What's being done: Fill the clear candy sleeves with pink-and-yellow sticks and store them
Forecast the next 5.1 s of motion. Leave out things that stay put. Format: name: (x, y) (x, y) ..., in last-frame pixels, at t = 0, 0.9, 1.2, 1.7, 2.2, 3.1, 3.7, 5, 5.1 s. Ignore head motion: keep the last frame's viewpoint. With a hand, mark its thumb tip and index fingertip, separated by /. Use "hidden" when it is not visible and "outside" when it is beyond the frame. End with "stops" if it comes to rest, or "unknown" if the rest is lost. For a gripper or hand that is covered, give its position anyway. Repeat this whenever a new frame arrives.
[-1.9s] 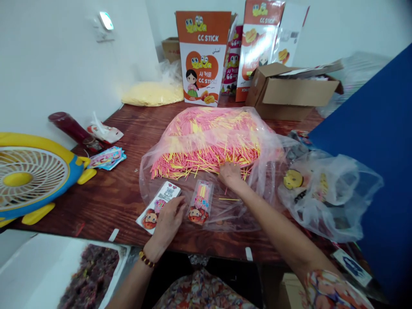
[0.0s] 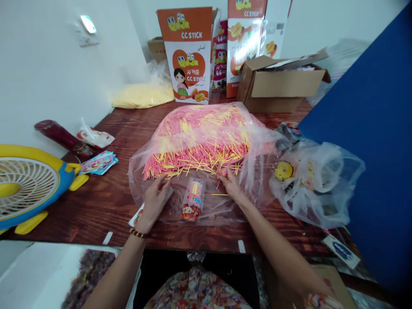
clear candy sleeve with cartoon girl: (162, 198) (162, 198) (159, 199) (154, 206) (165, 213) (190, 209) (186, 208) (182, 203) (181, 204)
bunch of pink and yellow sticks: (222, 176) (219, 185) (214, 189) (220, 177) (220, 180) (215, 177) (199, 189) (187, 190) (186, 190)
left hand: (169, 183)/(169, 174) (159, 192)/(155, 188) (158, 192)/(154, 188) (155, 190)/(155, 192) (168, 193)/(165, 194) (192, 203)/(193, 207) (192, 196)/(193, 196) (187, 190)/(188, 185) (189, 194)/(189, 190)
right hand: (219, 176)/(220, 174) (221, 184)/(216, 186) (214, 191)/(214, 193) (217, 179)/(216, 177) (216, 176)/(215, 176) (211, 170)/(209, 168) (193, 185)/(189, 178) (192, 178)/(198, 181) (191, 178)/(197, 182)

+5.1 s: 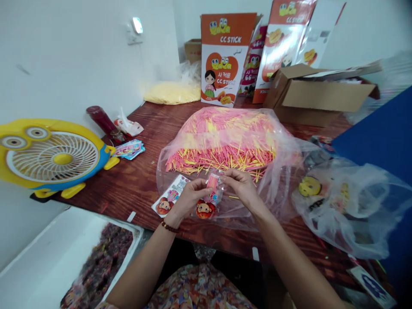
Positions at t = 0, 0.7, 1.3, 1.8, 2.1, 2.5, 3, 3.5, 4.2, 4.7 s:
bunch of pink and yellow sticks: hidden hidden hidden hidden (232, 166) (245, 172) (240, 172) (241, 175) (236, 179) (236, 187)
left hand: (216, 190)/(214, 187) (202, 194)/(202, 185) (179, 184)/(179, 179) (175, 187)/(171, 180) (177, 187)/(173, 181) (184, 181)/(181, 174) (241, 174)/(243, 162) (237, 173)/(238, 162) (177, 186)/(173, 180) (180, 186)/(176, 180)
right hand: (220, 176)/(223, 180) (215, 183)/(217, 188) (224, 168)/(225, 166) (226, 165)/(224, 165) (233, 167)/(230, 168) (242, 166)/(242, 166) (236, 176)/(234, 169) (237, 178)/(234, 176) (235, 179)/(232, 179) (238, 190)/(234, 190)

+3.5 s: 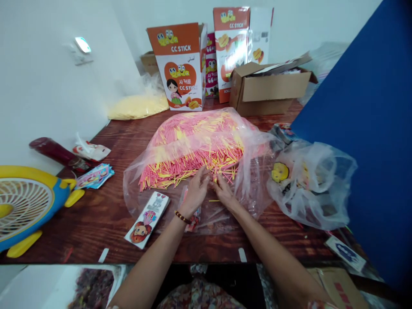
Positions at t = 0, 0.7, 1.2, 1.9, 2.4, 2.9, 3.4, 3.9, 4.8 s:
clear candy sleeve with cartoon girl: (147, 220) (147, 220) (147, 220) (149, 218) (143, 225) (176, 229) (177, 227) (182, 223) (180, 217)
bunch of pink and yellow sticks: (214, 178) (212, 182) (214, 190) (219, 182) (217, 182) (193, 192) (194, 195) (210, 183) (191, 199)
left hand: (208, 177)/(208, 165) (152, 205)/(148, 200) (156, 204)/(151, 199) (153, 202)/(151, 205) (152, 203)/(150, 204) (190, 204)/(188, 210) (186, 207)/(185, 215) (187, 209)/(188, 217) (188, 198)/(190, 198)
right hand: (212, 181)/(210, 179) (211, 182)/(209, 183) (216, 192)/(213, 193) (214, 183)/(214, 182) (212, 183)/(211, 183) (193, 196)/(196, 201) (191, 198)/(194, 204) (203, 180)/(201, 180) (188, 195)/(181, 178)

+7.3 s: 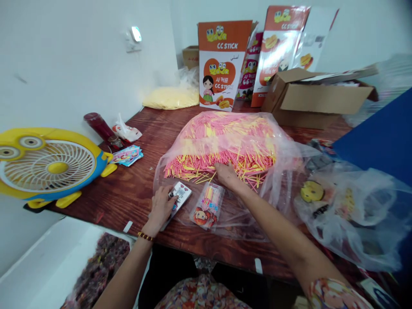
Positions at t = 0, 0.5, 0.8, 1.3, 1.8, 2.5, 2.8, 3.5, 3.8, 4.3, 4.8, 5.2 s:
clear candy sleeve with cartoon girl: (178, 197) (178, 197) (178, 197) (178, 197) (178, 197) (178, 197) (178, 197) (176, 205) (176, 207) (177, 208) (209, 227) (207, 234)
bunch of pink and yellow sticks: hidden (245, 182) (247, 186) (245, 189) (241, 185) (246, 187) (241, 186) (242, 193) (239, 196) (241, 199) (246, 194) (228, 204)
left hand: (175, 195)/(175, 188) (175, 194)/(174, 188) (177, 192)/(174, 188) (176, 193)/(176, 187) (177, 193)/(176, 188) (179, 192)/(177, 186) (179, 191)/(177, 189) (177, 190)/(175, 188) (173, 187)/(172, 187) (179, 189)/(176, 187) (220, 207)/(216, 211) (217, 211)/(213, 216)
right hand: (218, 171)/(215, 172) (244, 171)/(244, 172) (245, 176)/(247, 177) (245, 183)/(243, 181) (246, 186)/(242, 184) (244, 179)/(240, 178) (237, 188)/(234, 188) (238, 193)/(234, 190) (234, 195)/(233, 197) (237, 195)/(232, 196) (242, 190)/(238, 190) (224, 202)/(224, 209)

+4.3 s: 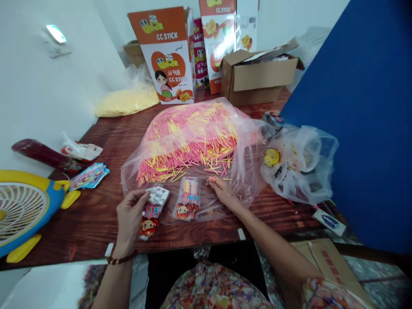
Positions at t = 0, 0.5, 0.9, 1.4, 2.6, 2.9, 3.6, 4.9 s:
clear candy sleeve with cartoon girl: (152, 212) (187, 219) (187, 225) (182, 230) (182, 219) (182, 217) (181, 203) (164, 209)
bunch of pink and yellow sticks: (215, 183) (214, 177) (201, 191) (196, 194) (194, 181) (196, 184) (184, 186) (167, 190)
left hand: (149, 194)/(147, 193) (194, 197)/(192, 201) (193, 201)/(192, 207) (190, 204)/(188, 213) (185, 202)/(189, 209) (185, 199)/(189, 204) (184, 184)/(188, 184) (162, 179)/(168, 179)
right hand: (210, 181)/(207, 183) (209, 175)/(208, 175) (196, 191)/(199, 197) (194, 197)/(194, 200) (189, 174)/(190, 174) (191, 178)/(190, 179) (185, 168)/(175, 171) (177, 171)/(178, 172)

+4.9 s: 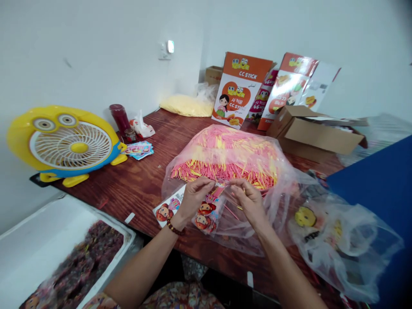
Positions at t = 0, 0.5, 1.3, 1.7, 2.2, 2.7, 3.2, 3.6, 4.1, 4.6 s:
clear candy sleeve with cartoon girl: (209, 211) (212, 209) (210, 212) (206, 211) (206, 217) (212, 220) (212, 222) (208, 228) (213, 218) (212, 216)
bunch of pink and yellow sticks: (214, 196) (217, 195) (214, 198) (208, 199) (210, 205) (217, 209) (217, 210) (216, 217) (216, 208) (214, 205)
single pink stick: (232, 212) (232, 212) (232, 212) (232, 212) (234, 203) (237, 193) (232, 198) (224, 213) hidden hidden
left hand: (214, 185)/(217, 187) (214, 188)/(217, 187) (219, 205)/(215, 203) (213, 204)/(211, 201) (214, 212)/(212, 210) (219, 218)/(217, 217) (221, 217)/(219, 216) (220, 219)/(215, 219) (220, 217)/(219, 212) (217, 215)/(215, 212)
right hand: (232, 186)/(228, 186) (226, 191)/(225, 195) (219, 198)/(218, 197) (235, 198)/(233, 201) (235, 208)/(231, 201) (240, 184)/(239, 179) (230, 195)/(231, 191) (225, 206)/(225, 208) (220, 206)/(221, 210) (230, 202)/(230, 208)

